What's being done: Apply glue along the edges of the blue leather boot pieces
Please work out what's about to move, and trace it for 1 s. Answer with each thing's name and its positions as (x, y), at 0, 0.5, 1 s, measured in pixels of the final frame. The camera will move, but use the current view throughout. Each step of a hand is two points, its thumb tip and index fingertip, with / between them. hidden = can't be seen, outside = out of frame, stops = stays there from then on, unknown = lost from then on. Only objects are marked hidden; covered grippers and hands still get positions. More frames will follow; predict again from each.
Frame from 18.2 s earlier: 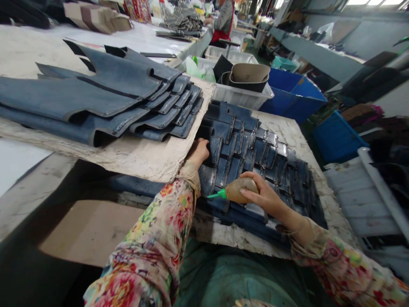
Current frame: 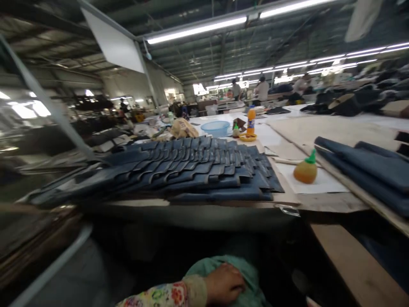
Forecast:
left hand: (241, 295)/(251, 297) (165, 259)/(166, 255) (105, 210)/(106, 206)

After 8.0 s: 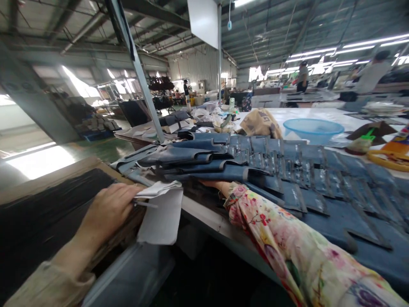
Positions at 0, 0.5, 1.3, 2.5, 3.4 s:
white paper notepad with pen: (160, 210) (169, 215) (178, 277) outside (201, 301)
left hand: (134, 199)/(146, 190) (145, 204)/(152, 195) (124, 277)/(134, 263) outside (161, 300)/(161, 279)
right hand: (204, 168)/(207, 164) (196, 200)/(190, 187) (190, 239)/(189, 242) outside (225, 286)/(214, 274)

